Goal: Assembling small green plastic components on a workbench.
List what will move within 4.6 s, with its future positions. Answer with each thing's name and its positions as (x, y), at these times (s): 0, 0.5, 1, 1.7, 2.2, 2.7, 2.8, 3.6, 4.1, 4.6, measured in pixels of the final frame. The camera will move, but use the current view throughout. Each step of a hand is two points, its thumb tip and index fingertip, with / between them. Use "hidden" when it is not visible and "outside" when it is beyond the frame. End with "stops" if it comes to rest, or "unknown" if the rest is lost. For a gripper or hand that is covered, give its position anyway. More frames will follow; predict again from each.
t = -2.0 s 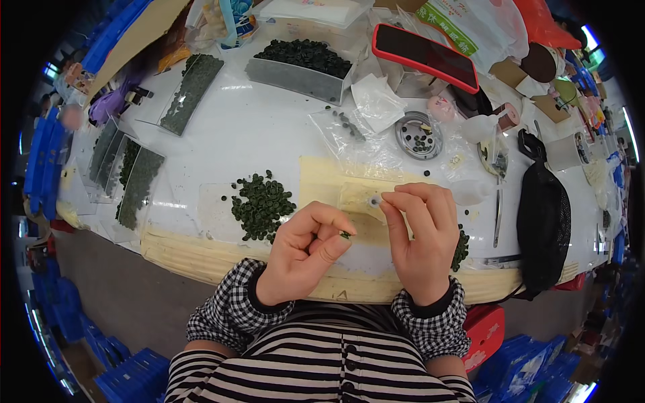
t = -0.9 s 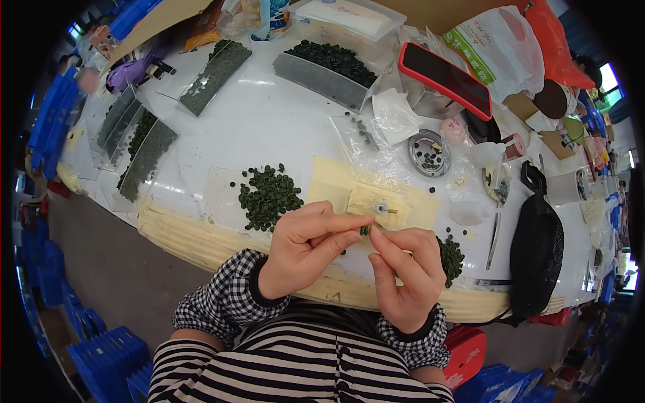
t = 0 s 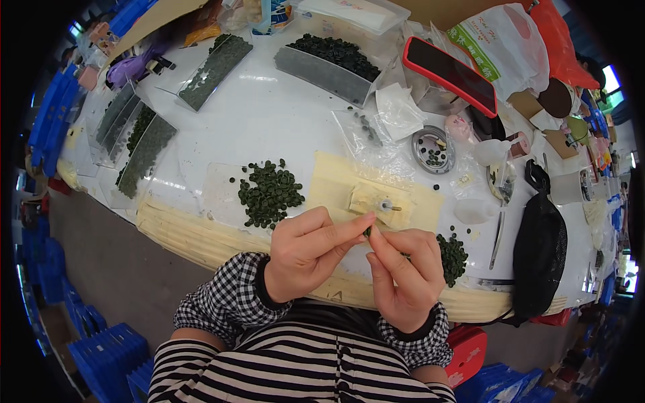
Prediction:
small green plastic piece: (367, 232) (367, 230) (375, 224) (376, 240) (347, 239) hidden hidden hidden hidden hidden
left hand: (355, 239)/(373, 211) (355, 237)/(370, 209) (355, 240)/(371, 213) (358, 246)/(372, 229) (339, 242)/(345, 236) (279, 214)/(301, 210) (275, 217)/(302, 235) (360, 254)/(376, 243) (352, 255)/(367, 241) (354, 256)/(369, 244)
right hand: (369, 253)/(373, 228) (368, 253)/(372, 227) (371, 249)/(379, 222) (384, 260)/(387, 241) (400, 267)/(404, 261) (390, 262)/(394, 258) (389, 264)/(393, 256) (388, 264)/(398, 250) (381, 265)/(387, 250) (383, 264)/(387, 248)

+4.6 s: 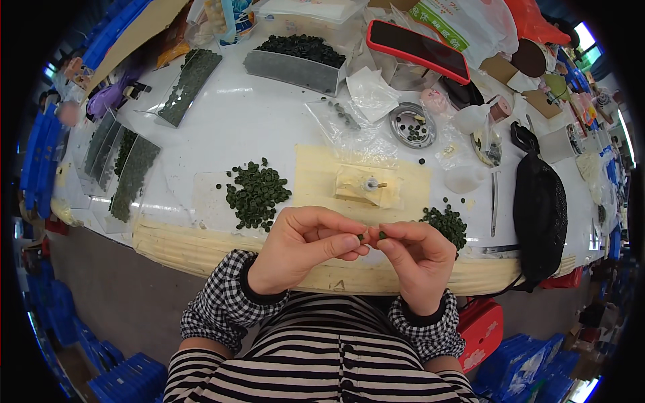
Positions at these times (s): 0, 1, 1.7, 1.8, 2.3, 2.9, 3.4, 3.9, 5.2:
small green plastic disc: (382, 236) (369, 241) hidden hidden hidden hidden hidden hidden hidden
left hand: (347, 241)/(361, 226) (350, 254)/(357, 238) (345, 242)/(353, 226) (345, 240)/(352, 222) (349, 243)/(356, 225) stops
right hand: (378, 245)/(380, 228) (366, 249)/(369, 229) (365, 253)/(365, 224) (368, 252)/(366, 226) (370, 254)/(364, 230) stops

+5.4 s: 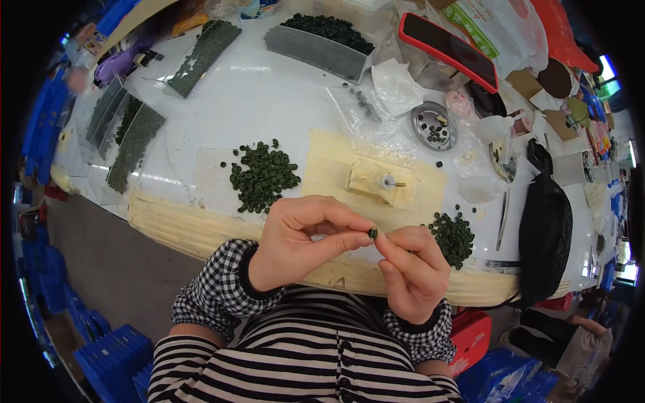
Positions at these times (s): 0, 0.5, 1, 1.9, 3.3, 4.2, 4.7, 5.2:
thin glue applicator needle: (399, 184) (399, 184) (399, 184) (399, 184) (399, 184) (399, 184) (412, 188) (395, 223)
small green plastic piece: (373, 234) (372, 237) (367, 239) (365, 251) (371, 234) (364, 223) stops
left hand: (358, 241)/(369, 224) (362, 244)/(374, 225) (358, 246)/(369, 232) (359, 254)/(372, 242) (356, 239)/(367, 226) (347, 223)/(361, 216) stops
right hand: (374, 259)/(376, 235) (379, 257)/(381, 235) (388, 256)/(391, 235) (390, 253)/(394, 233) (374, 261)/(375, 236) (405, 238)/(415, 213) (423, 202)/(433, 189) (410, 221)/(414, 213)

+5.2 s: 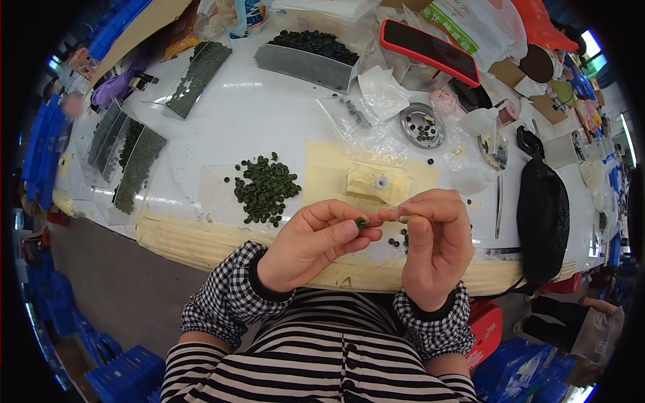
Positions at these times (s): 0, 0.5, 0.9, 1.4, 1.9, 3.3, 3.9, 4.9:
thin glue applicator needle: (391, 219) (394, 210) (389, 183) stops
small green plastic piece: (361, 223) (360, 219) (353, 213) (360, 216) (361, 218) (349, 235) hidden hidden
left hand: (345, 222)/(360, 219) (346, 221)/(359, 214) (346, 223)/(351, 204) (348, 226)/(355, 208) (349, 227)/(358, 209) (341, 250)/(352, 241) (293, 228)/(294, 217) (355, 269)/(372, 260)
right hand: (405, 216)/(408, 208) (417, 207)/(421, 201) (399, 189)/(403, 170) (368, 242)/(364, 215) (368, 241)/(365, 216) (399, 250)/(402, 240) (383, 253)/(388, 246) (368, 279)/(374, 269)

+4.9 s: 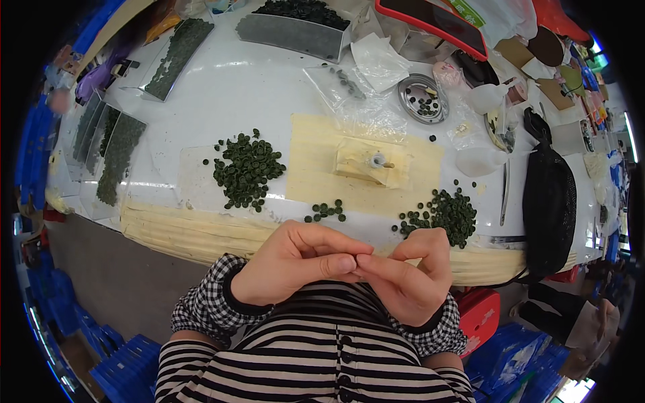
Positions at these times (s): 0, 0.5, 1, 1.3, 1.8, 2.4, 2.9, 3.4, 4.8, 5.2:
small green plastic piece: hidden (339, 209) (346, 212) (347, 212) (352, 217) (359, 218) (354, 214) (352, 210) (358, 219) (357, 219)
left hand: (347, 259)/(366, 249) (321, 208)/(332, 209) (334, 216)/(352, 198) (336, 217)/(349, 202) (343, 223)/(351, 206) (343, 226)/(356, 209) (341, 223)/(351, 207) (341, 216)/(350, 199) (344, 227)/(352, 211) (342, 225)/(351, 212)
right hand: (362, 269)/(368, 259) (397, 232)/(402, 226) (385, 233)/(392, 230) (379, 231)/(379, 219) (374, 225)/(373, 209) (366, 227)/(365, 212) (361, 222)/(364, 210) (360, 232)/(356, 208) (364, 240)/(360, 218) unknown

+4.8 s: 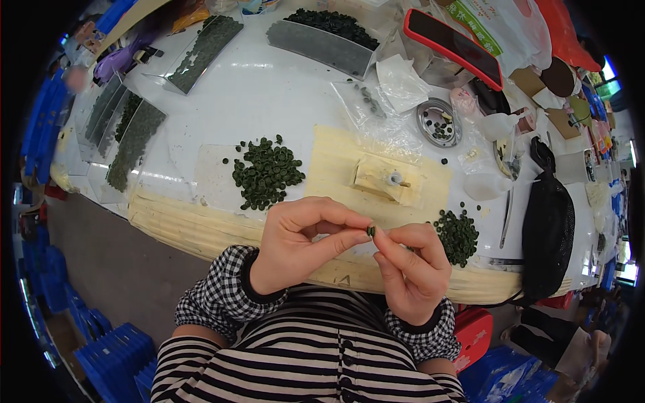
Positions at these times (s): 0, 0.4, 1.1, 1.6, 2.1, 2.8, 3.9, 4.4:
thin glue applicator needle: (404, 183) (404, 183) (404, 183) (408, 183) (390, 213) (413, 179) (406, 175) (406, 175)
small green plastic piece: (371, 232) (370, 232) (372, 233) (352, 203) (357, 216) (355, 205) (363, 214) (364, 217)
left hand: (357, 238)/(366, 223) (355, 236)/(365, 224) (356, 237)/(367, 225) (335, 208)/(352, 197) (347, 218)/(362, 207) (345, 214)/(354, 201) (349, 219)/(361, 203) (346, 222)/(360, 209)

